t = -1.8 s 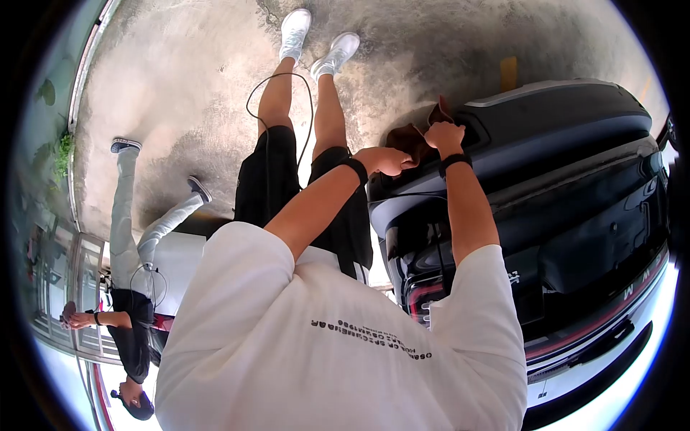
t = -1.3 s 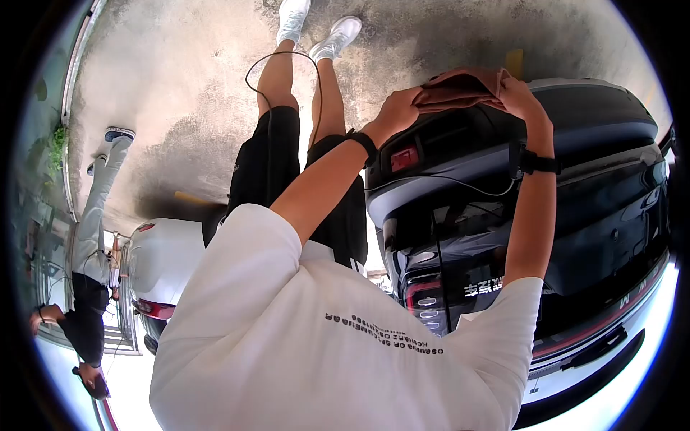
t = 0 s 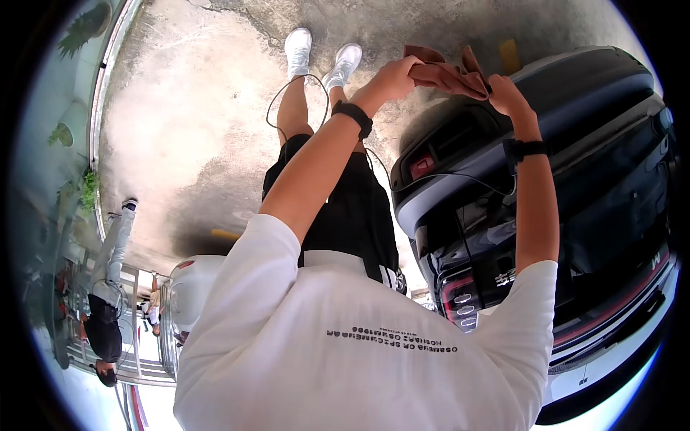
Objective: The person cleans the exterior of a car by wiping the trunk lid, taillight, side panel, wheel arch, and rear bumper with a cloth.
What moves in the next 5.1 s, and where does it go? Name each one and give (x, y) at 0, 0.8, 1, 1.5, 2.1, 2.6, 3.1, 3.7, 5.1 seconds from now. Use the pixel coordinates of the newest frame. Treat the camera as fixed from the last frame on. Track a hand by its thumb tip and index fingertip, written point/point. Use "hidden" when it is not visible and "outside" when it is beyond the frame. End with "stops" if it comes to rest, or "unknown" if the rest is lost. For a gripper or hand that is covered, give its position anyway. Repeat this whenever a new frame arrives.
brown cloth: (448, 73) (458, 139) (479, 133) (451, 147) (468, 140) (458, 143) (456, 87) (413, 140) (435, 121)
left hand: (411, 81)/(420, 66) (466, 136)/(465, 121) (490, 134)/(489, 118) (460, 150)/(457, 135) (478, 147)/(474, 129) (458, 161)/(465, 145) (463, 92)/(467, 71) (421, 139)/(418, 124) (447, 116)/(450, 116)
right hand: (491, 91)/(490, 88) (506, 148)/(519, 139) (514, 130)/(531, 134) stops

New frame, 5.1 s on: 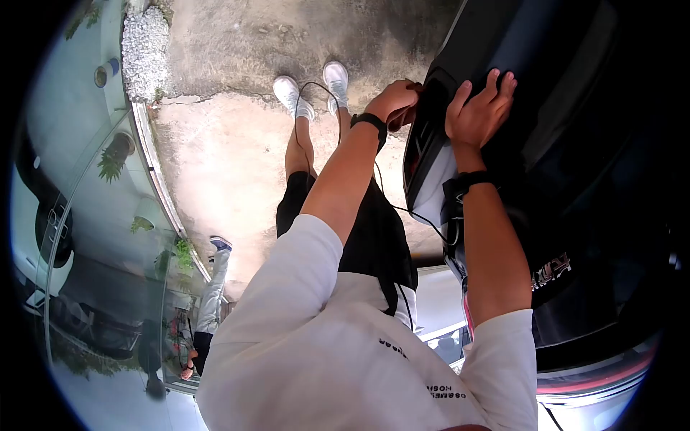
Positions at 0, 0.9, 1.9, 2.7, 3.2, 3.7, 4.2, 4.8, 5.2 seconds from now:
brown cloth: (403, 110) (407, 74) (414, 88) (431, 72) (409, 103) (463, 32) (463, 69) (448, 119) (435, 123)
left hand: (411, 99)/(420, 95) (423, 74)/(426, 64) (427, 71)/(424, 73) (428, 44)/(436, 47) (415, 88)/(414, 88) (474, 32)/(473, 20) (474, 82)/(476, 53) (445, 133)/(468, 127) (440, 136)/(441, 105)
right hand: (468, 84)/(495, 72) (462, 84)/(493, 70) (463, 86)/(495, 70) (461, 82)/(495, 65) (462, 84)/(495, 69) (461, 86)/(494, 71) (472, 85)/(492, 70) (444, 149)/(461, 127) (448, 143)/(449, 119)

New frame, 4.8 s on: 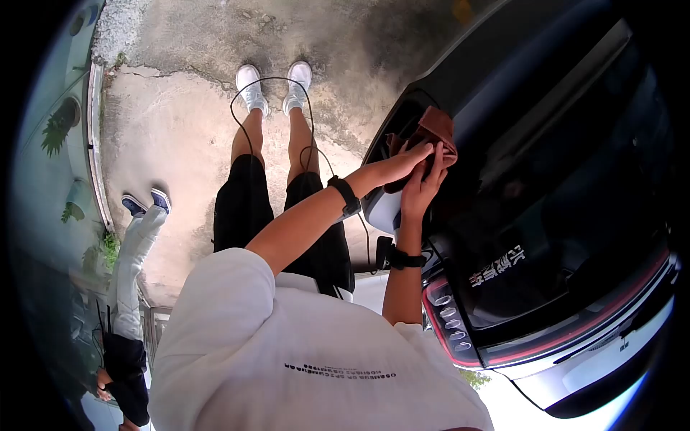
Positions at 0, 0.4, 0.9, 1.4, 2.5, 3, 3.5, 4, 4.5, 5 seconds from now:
brown cloth: (433, 137) (419, 138) (401, 156) (387, 166) (407, 116) (391, 129) (461, 70) (460, 116) (446, 119) (471, 113)
left hand: (434, 148)/(446, 145) (419, 150)/(424, 124) (398, 163)/(395, 146) (383, 164)/(384, 157) (413, 114)/(413, 109) (393, 131)/(386, 141) (467, 73)/(454, 54) (454, 123)/(438, 89) (453, 107)/(447, 95) (485, 90)/(497, 98)
right hand: (426, 161)/(443, 145) (430, 157)/(435, 137) (411, 167)/(411, 159) (392, 169)/(399, 160) (474, 76)/(499, 65) (474, 74)/(498, 64) (485, 74)/(502, 65) (457, 138)/(475, 127) (427, 116)/(452, 147) (436, 127)/(460, 147)

